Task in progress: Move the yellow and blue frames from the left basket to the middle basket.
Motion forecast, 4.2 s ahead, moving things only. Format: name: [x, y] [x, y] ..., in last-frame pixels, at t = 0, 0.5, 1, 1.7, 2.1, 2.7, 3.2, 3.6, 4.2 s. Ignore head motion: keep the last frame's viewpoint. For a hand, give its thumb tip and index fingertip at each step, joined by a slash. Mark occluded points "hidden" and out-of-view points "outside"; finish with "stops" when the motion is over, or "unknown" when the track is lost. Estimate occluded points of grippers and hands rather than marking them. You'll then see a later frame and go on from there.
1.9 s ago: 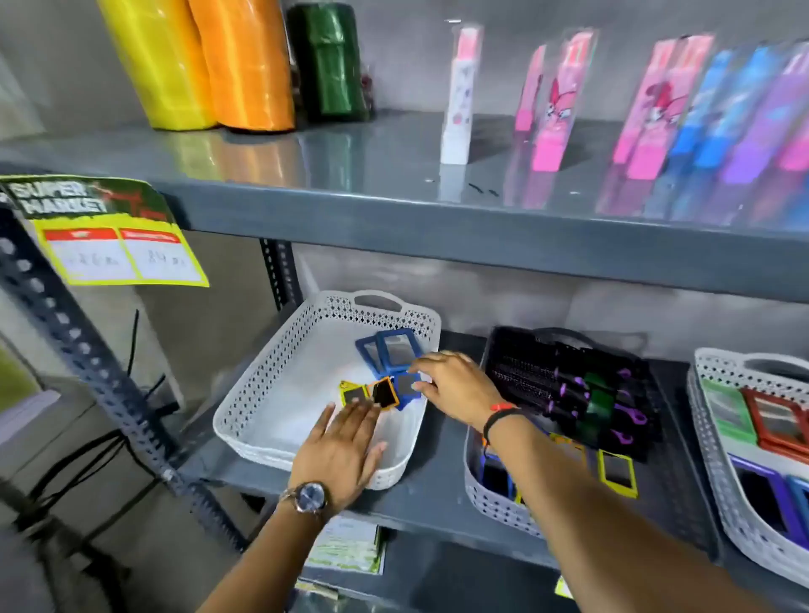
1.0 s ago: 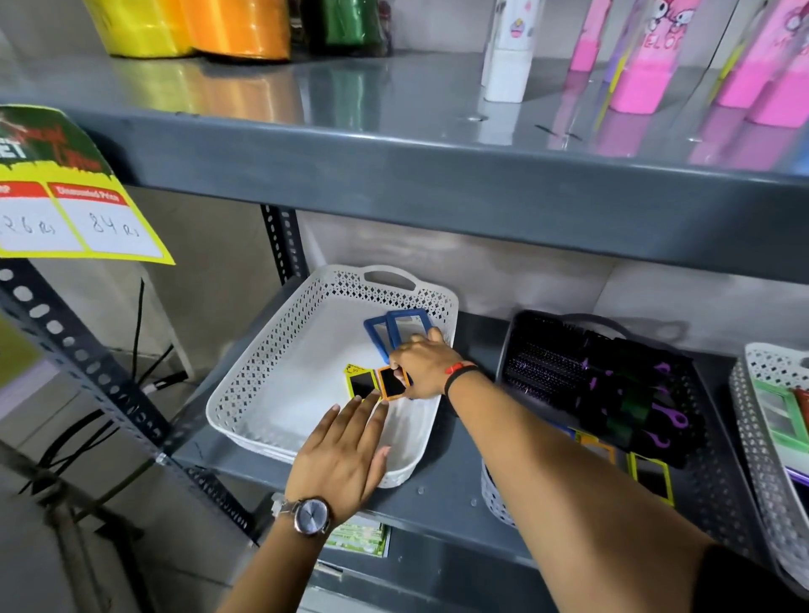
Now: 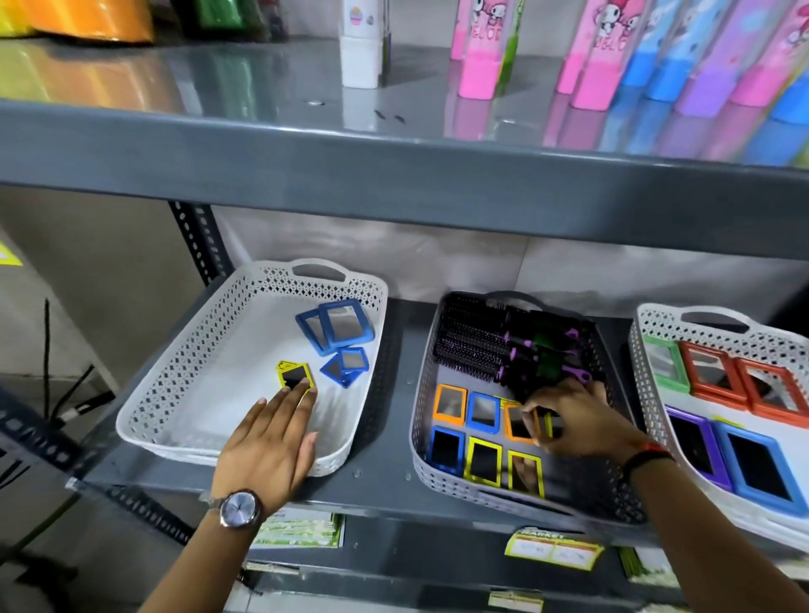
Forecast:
small yellow framed mirror: [295, 377] [295, 377] [294, 373] [334, 343] [525, 390] [573, 484] [531, 473] stops
left hand: [312, 412]/[294, 405] [307, 411]/[300, 396] [309, 413]/[300, 385] [309, 413]/[301, 384] [312, 412]/[303, 382] [312, 411]/[304, 381] [313, 411]/[303, 382] [311, 411]/[303, 385] [310, 412]/[305, 390]
right hand: [535, 436]/[523, 418] [432, 358]/[423, 348] [308, 393]/[295, 360] [340, 361]/[339, 333] [530, 418]/[517, 386] [580, 485]/[573, 479] [535, 483]/[528, 465] [535, 481]/[524, 440] [343, 377]/[344, 353]

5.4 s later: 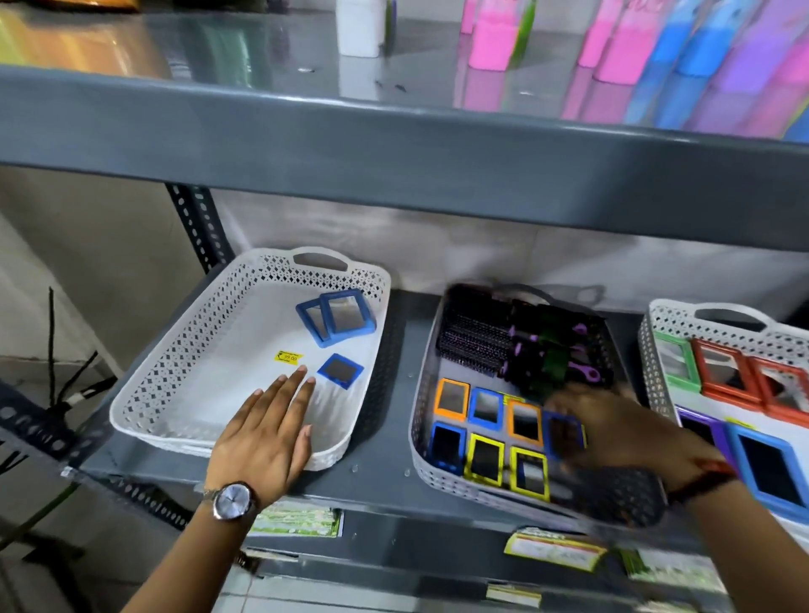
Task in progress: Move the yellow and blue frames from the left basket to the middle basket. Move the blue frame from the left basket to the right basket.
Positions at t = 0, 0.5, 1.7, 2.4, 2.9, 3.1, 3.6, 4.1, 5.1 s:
small blue framed mirror: [565, 434] [570, 479] hidden [574, 485] hidden hidden hidden hidden hidden
small blue framed mirror: [340, 370] [340, 370] [334, 369] [531, 392] [568, 479] [569, 480] hidden hidden hidden
right hand: [550, 453]/[537, 418] [565, 483]/[560, 465] [349, 377]/[334, 355] [526, 411]/[532, 390] [555, 485]/[563, 463] [555, 487]/[562, 461] [382, 319]/[382, 306] [351, 341]/[344, 319] [361, 338]/[349, 279]

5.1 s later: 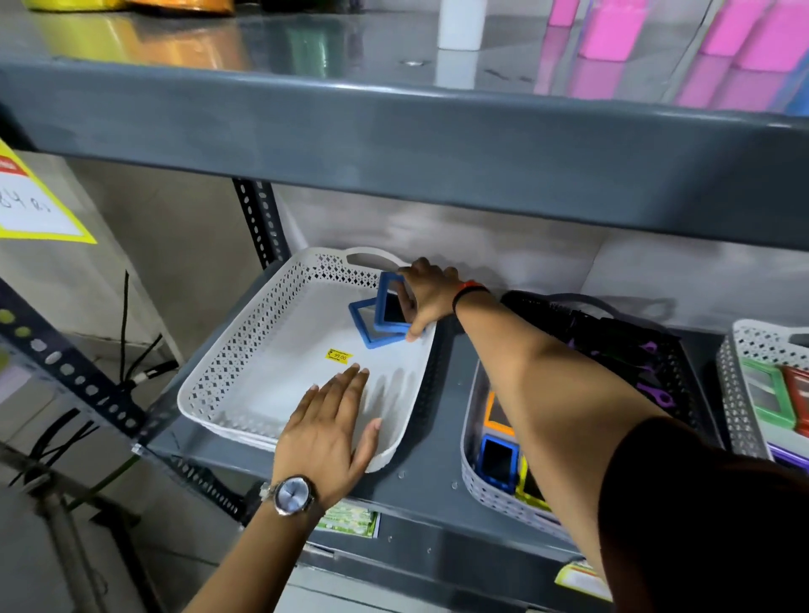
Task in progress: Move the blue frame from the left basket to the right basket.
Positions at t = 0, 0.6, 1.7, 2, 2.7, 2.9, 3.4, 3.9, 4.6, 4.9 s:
large blue framed mirror: [396, 302] [789, 365] outside stops
large blue framed mirror: [373, 324] [373, 324] [373, 324] [373, 324] [376, 322] [380, 325] [382, 329] [387, 326] [707, 338] outside
left hand: [374, 401]/[358, 385] [574, 448]/[535, 418] [563, 438]/[521, 415] [539, 442]/[517, 419] [494, 445]/[476, 394] [495, 447]/[478, 393] [497, 451]/[476, 400] [497, 448]/[477, 401] [629, 462]/[565, 400] [773, 530]/[683, 419]
right hand: [411, 342]/[401, 281] [785, 434]/[762, 335] unknown

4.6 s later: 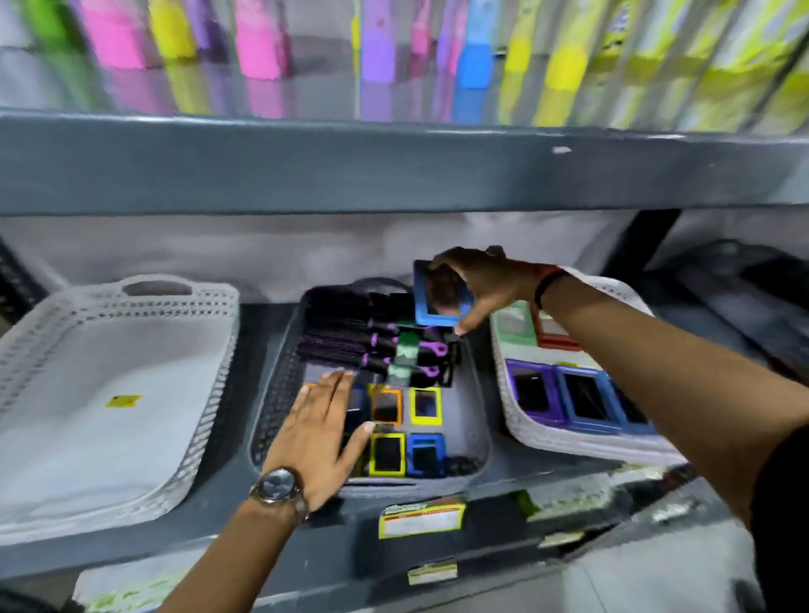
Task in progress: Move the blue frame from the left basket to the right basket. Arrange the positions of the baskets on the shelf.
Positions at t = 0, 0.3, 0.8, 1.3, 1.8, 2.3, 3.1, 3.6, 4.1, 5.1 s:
large blue framed mirror: [442, 293] [574, 324] [648, 401] [642, 403] [659, 390] stops
white basket of large mirrors: [579, 364] [579, 364] [579, 364] [579, 364] [579, 364] [582, 364] [593, 358] [602, 360] stops
left hand: [375, 412]/[347, 376] [462, 427]/[430, 362] [458, 431]/[424, 359] [456, 431]/[421, 358] [541, 370]/[518, 330] [506, 355]/[488, 357] [519, 372]/[503, 361] [476, 296]/[454, 289] [281, 360]/[258, 346] [290, 394]/[285, 378]
right hand: [457, 333]/[437, 267] [591, 363]/[567, 300] [681, 445]/[624, 368] [666, 443]/[609, 364] [654, 370]/[636, 321] [675, 367]/[664, 337] [675, 337]/[655, 316] [560, 290]/[553, 275] [466, 347]/[472, 327] [471, 346]/[465, 326]

